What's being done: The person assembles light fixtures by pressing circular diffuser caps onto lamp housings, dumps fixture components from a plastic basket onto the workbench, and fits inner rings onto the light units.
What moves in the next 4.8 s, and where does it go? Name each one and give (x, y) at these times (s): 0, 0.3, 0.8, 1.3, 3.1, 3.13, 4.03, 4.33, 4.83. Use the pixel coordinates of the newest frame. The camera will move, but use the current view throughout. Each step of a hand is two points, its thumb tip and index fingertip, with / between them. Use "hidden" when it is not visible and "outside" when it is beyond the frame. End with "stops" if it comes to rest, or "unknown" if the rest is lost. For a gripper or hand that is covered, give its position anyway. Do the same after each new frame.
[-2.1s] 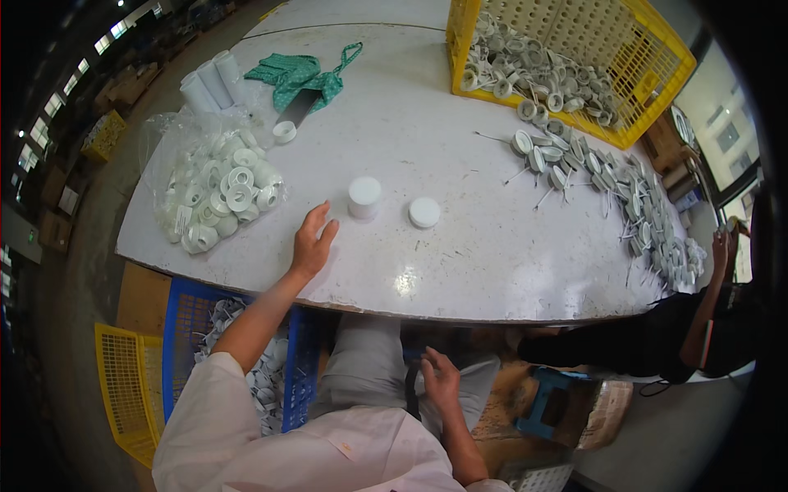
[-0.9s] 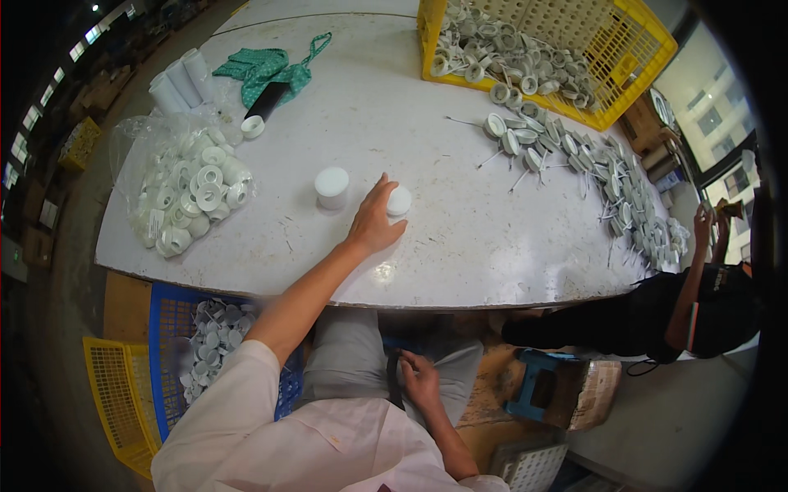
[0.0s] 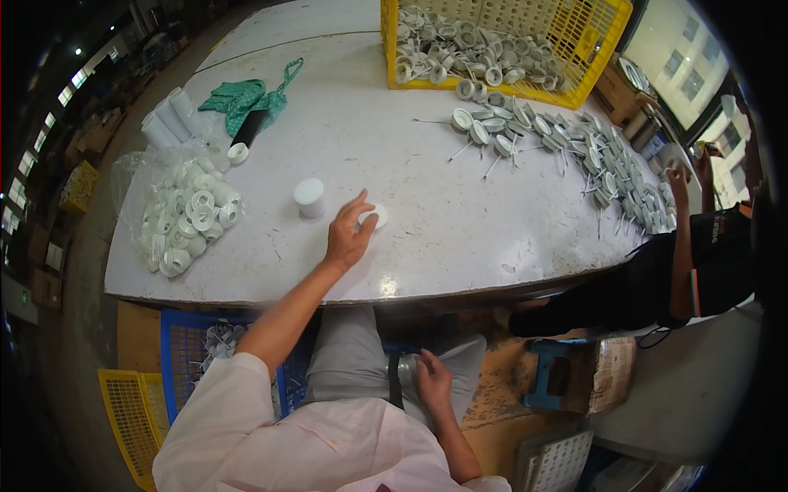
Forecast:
white lamp housing with wire: hidden hidden (433, 182) (420, 182) (333, 317) (336, 317) (361, 308) (359, 309) (324, 319)
white diffuser disc: hidden hidden hidden (386, 216) (416, 223) (417, 226) (370, 302) (369, 303) (336, 316)
left hand: (385, 228)/(376, 204) (357, 235)/(428, 244) (360, 255)/(399, 261) (374, 306)/(384, 301) (363, 339)/(333, 297) (364, 339)/(337, 297) (367, 310)/(365, 286) (361, 307)/(364, 286) (332, 317)/(331, 299)
right hand: (419, 363)/(423, 352) (427, 340)/(448, 312) (384, 330)/(394, 297) (438, 206)/(444, 208) (422, 227)/(421, 224) (423, 230)/(422, 226) (380, 331)/(369, 314) (377, 330)/(364, 315) (357, 331)/(343, 316)

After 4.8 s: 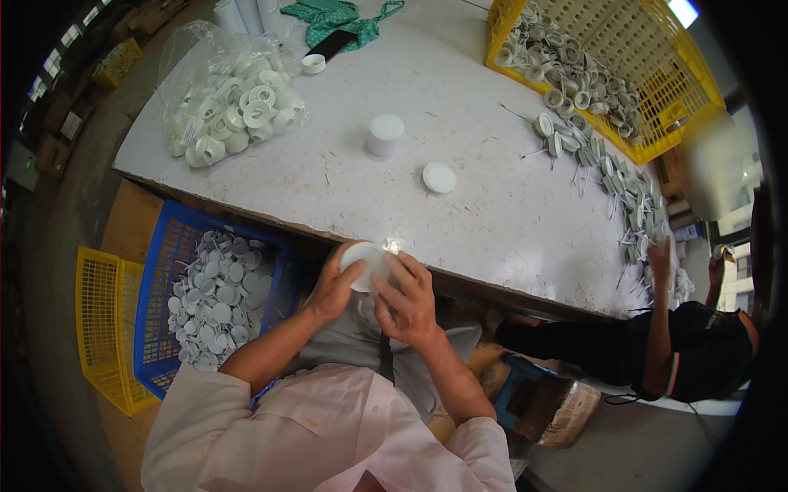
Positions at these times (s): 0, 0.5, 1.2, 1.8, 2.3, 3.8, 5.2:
white lamp housing with wire: (366, 267) (228, 299) hidden hidden hidden hidden hidden
white diffuser disc: (366, 266) (228, 298) hidden hidden hidden hidden hidden
white lamp housing with wire: hidden hidden (527, 180) (480, 304) (353, 282) (373, 295) (401, 277)
white diffuser disc: (440, 176) (440, 176) (440, 176) (440, 176) (440, 176) (473, 191) (404, 275)
left hand: (362, 265)/(365, 246) (223, 293)/(221, 289) (232, 306)/(231, 302) (415, 329)/(432, 280) (354, 311)/(361, 282) (370, 321)/(376, 292) (401, 281)/(403, 259)
right hand: (388, 289)/(383, 270) (491, 223)/(498, 209) (511, 184)/(544, 181) (465, 325)/(502, 284) (409, 250)/(428, 212) (477, 197)/(472, 203) (411, 304)/(411, 285)

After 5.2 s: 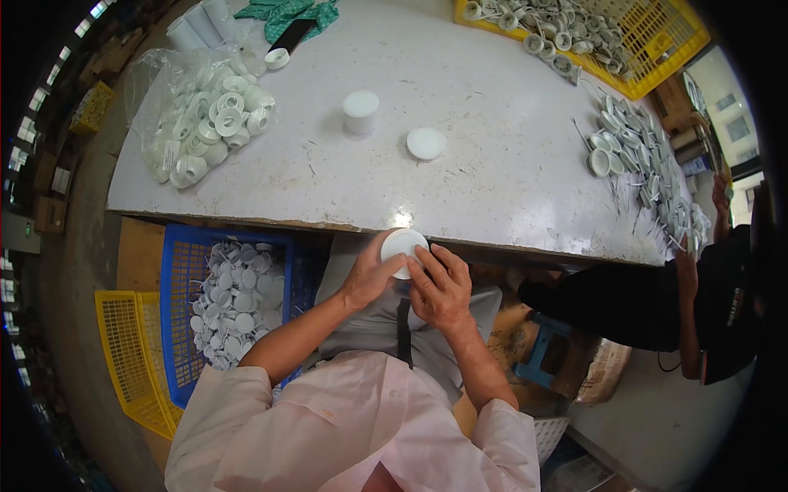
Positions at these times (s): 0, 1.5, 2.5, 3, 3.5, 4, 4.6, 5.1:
white lamp housing with wire: (404, 253) (249, 305) (239, 322) hidden hidden hidden hidden hidden
white diffuser disc: (404, 251) (249, 303) (239, 321) hidden hidden hidden hidden hidden
white diffuser disc: (426, 141) (426, 142) (456, 181) (499, 250) (507, 310) (472, 312) (478, 312) (488, 307)
left hand: (404, 257)/(404, 234) (245, 300)/(246, 297) (239, 324)/(233, 317) (269, 266)/(267, 262) (425, 254)/(427, 264) (470, 287)/(475, 298) (469, 296)/(469, 297) (471, 287)/(472, 288)
right hand: (419, 280)/(413, 260) (436, 146)/(451, 143) (460, 186)/(460, 188) (499, 251)/(497, 247) (503, 315)/(501, 312) (472, 332)/(479, 337) (474, 333)/(480, 339) (489, 335)/(501, 331)

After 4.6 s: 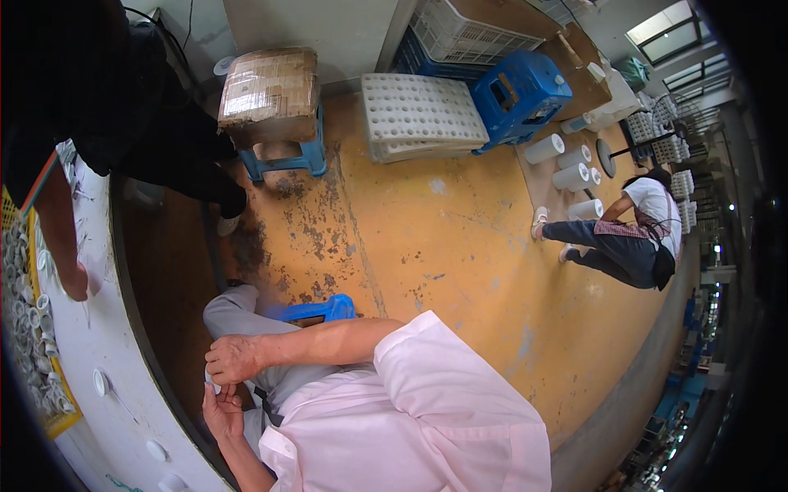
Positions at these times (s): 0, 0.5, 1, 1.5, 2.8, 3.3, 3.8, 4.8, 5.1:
white diffuser disc: (212, 380) (202, 377) (209, 374) (209, 376) (163, 350) (187, 342) (174, 349) (202, 370) (205, 368)
white lamp housing with wire: (101, 383) (101, 383) (101, 383) (101, 383) (101, 383) (102, 371) (125, 418) (193, 426) (193, 426)
left hand: (208, 386)/(212, 377) (202, 384)/(205, 377) (208, 381)/(214, 377) (215, 380)/(219, 373) (123, 381)/(116, 395) (113, 361)/(106, 375) (134, 405)/(129, 414) (215, 414)/(193, 415) (214, 414)/(193, 415)
right hand: (227, 381)/(227, 376) (216, 378)/(206, 373) (213, 375)/(214, 368) (215, 378)/(216, 372) (169, 349)/(170, 350) (186, 337)/(190, 337) (178, 345)/(179, 348) (196, 364)/(197, 365) (205, 364)/(197, 362)

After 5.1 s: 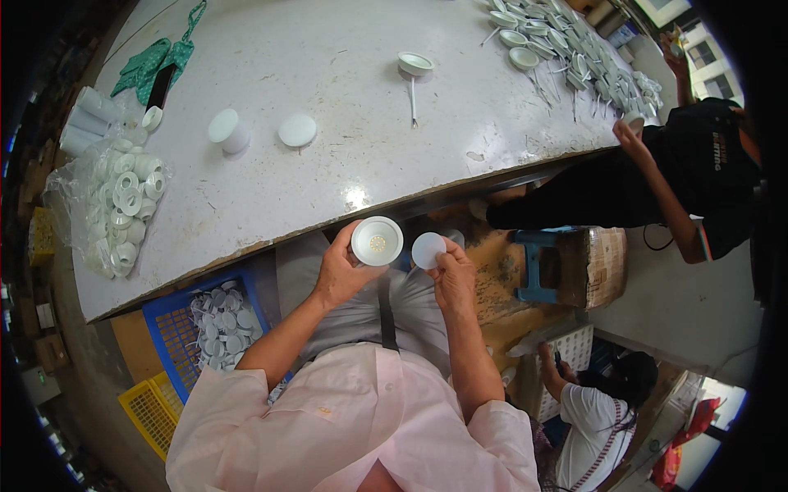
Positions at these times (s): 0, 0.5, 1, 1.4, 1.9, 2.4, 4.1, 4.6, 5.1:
white diffuser disc: (428, 251) (421, 252) (400, 252) (397, 255) (377, 255) (238, 313) hidden hidden hidden
white lamp housing with wire: (377, 241) (386, 247) (398, 254) (396, 257) (376, 256) (236, 315) hidden hidden hidden
white lamp housing with wire: (415, 64) (415, 64) (415, 64) (415, 64) (415, 64) (415, 64) (323, 262) (320, 255) (322, 229)
white diffuser disc: (297, 129) (297, 129) (297, 129) (297, 129) (297, 129) (297, 129) (309, 128) (330, 119) (361, 158)
left hand: (385, 267)/(366, 221) (392, 270)/(375, 225) (397, 273)/(388, 232) (392, 264)/(385, 235) (374, 268)/(366, 237) (231, 312)/(228, 308) (336, 280)/(301, 248) (334, 273)/(299, 240) (338, 249)/(304, 213)
right hand: (437, 255)/(433, 240) (431, 247)/(428, 239) (409, 249)/(411, 241) (403, 251)/(409, 244) (380, 251)/(387, 247) (413, 116)/(424, 109) (311, 128)/(328, 113) (341, 120)/(344, 124) (368, 158)/(371, 158)

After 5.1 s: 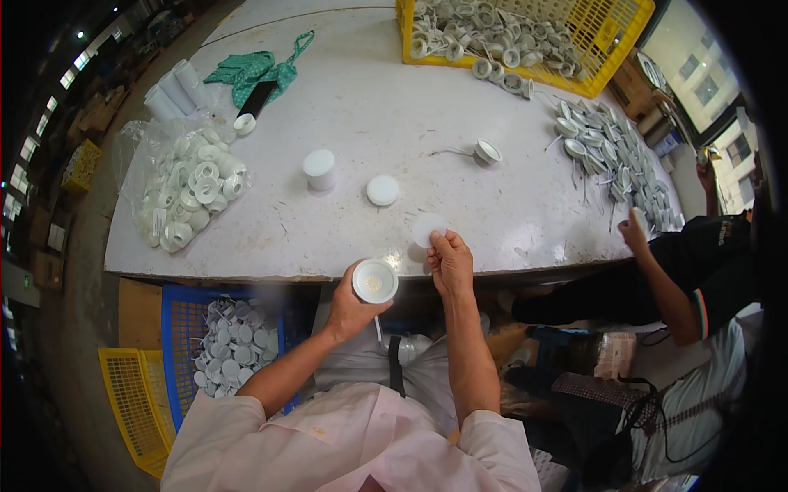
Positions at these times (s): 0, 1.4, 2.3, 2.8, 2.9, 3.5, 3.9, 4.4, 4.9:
white lamp housing with wire: (374, 282) (397, 285) (274, 321) (197, 375) hidden hidden hidden hidden hidden
white diffuser disc: (430, 231) (400, 284) (276, 323) (201, 379) hidden hidden hidden hidden hidden
white lamp housing with wire: (488, 154) (488, 154) (488, 154) (495, 160) (496, 166) (420, 285) (367, 301) (361, 309) (364, 310)
white diffuser disc: (383, 188) (383, 188) (383, 188) (383, 188) (383, 188) (383, 188) (383, 188) (384, 187) (407, 193)
left hand: (389, 302)/(368, 262) (401, 292)/(396, 263) (273, 322)/(271, 312) (218, 375)/(206, 365) (224, 368)/(217, 358) (415, 305)/(416, 261) (369, 326)/(371, 287) (364, 333)/(361, 291) (367, 332)/(364, 292)
right hand: (434, 232)/(437, 233) (405, 284)/(416, 287) (486, 176)/(508, 172) (482, 163)/(515, 157) (482, 172)/(517, 163) (420, 308)/(436, 260) (409, 220)/(423, 204) (394, 188)/(404, 182) (415, 193)/(419, 188)

